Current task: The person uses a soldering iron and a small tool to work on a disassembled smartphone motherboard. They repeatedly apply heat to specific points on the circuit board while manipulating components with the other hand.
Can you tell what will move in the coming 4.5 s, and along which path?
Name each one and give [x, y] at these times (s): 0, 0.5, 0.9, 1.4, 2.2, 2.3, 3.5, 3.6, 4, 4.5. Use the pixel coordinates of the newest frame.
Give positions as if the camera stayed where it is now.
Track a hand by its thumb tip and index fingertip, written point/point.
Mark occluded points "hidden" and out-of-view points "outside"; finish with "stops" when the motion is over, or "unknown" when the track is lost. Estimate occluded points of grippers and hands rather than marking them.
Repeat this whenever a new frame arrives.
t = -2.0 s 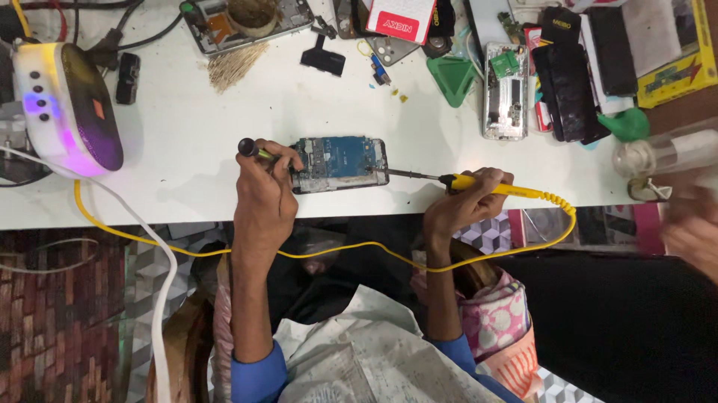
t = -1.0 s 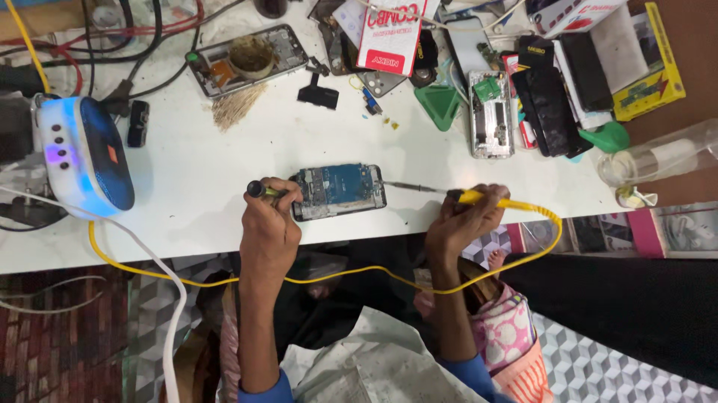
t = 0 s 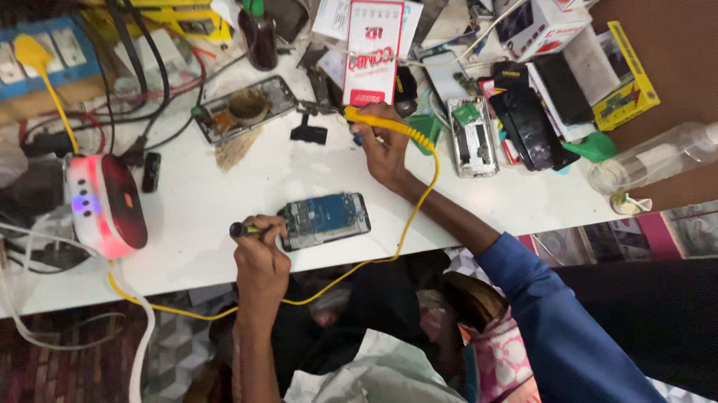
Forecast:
yellow soldering iron: [357, 115] [326, 107] [302, 109] [298, 103] [301, 104] [317, 97] [442, 216] [443, 215] [445, 220] [438, 219]
left hand: [266, 239]/[259, 225] [269, 237]/[266, 226] [268, 236]/[266, 225] [271, 234]/[262, 220] [271, 236]/[268, 224] [272, 237]/[270, 226] [270, 236]/[264, 224] [267, 235]/[259, 218] [266, 233]/[249, 203] [269, 232]/[262, 213]
right hand: [355, 127]/[361, 116] [334, 117]/[339, 103] [313, 120]/[309, 108] [309, 115]/[306, 101] [315, 110]/[312, 99] [335, 101]/[331, 91] [478, 206]/[457, 213] [480, 207]/[457, 213] [476, 209]/[457, 218] [472, 208]/[450, 218]

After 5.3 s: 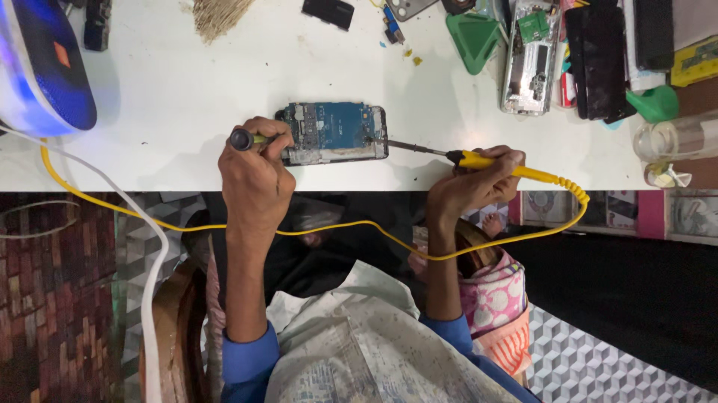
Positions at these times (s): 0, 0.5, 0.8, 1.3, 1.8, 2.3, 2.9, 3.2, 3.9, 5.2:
yellow soldering iron: [471, 160] [472, 161] [468, 166] [452, 156] [427, 172] [433, 176] [503, 119] [461, 71] outside outside
green and black screwdriver: [254, 140] [254, 140] [243, 126] [233, 104] [235, 110] [232, 112] [239, 115] [232, 116] [245, 115] [247, 117]
left hand: [269, 138]/[266, 128] [268, 141]/[263, 130] [264, 143]/[255, 121] [254, 130]/[249, 107] [256, 133]/[249, 108] [255, 131]/[239, 102] [263, 129]/[243, 101] [260, 129]/[246, 109] [267, 130]/[249, 101] [269, 133]/[257, 110]
right hand: [524, 157]/[486, 161] [521, 157]/[488, 161] [522, 157]/[487, 165] [488, 130]/[466, 149] [453, 148]/[443, 173] [466, 159]/[451, 178] [534, 132]/[526, 122] [465, 74]/[471, 77] outside outside

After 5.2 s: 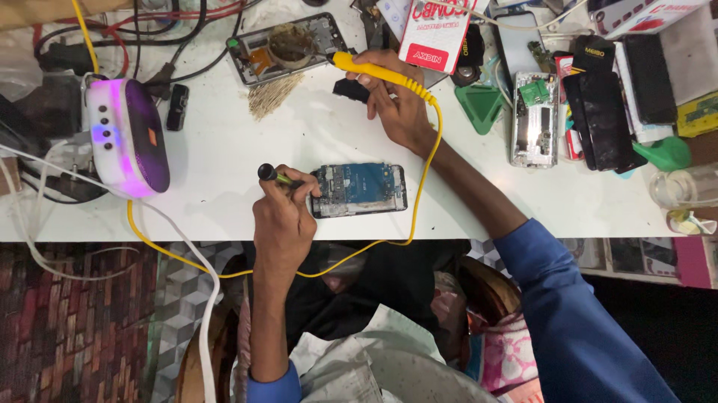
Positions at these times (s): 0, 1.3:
yellow soldering iron: [347, 63] [514, 213]
right hand: [366, 74]/[361, 61] [553, 221]/[525, 207]

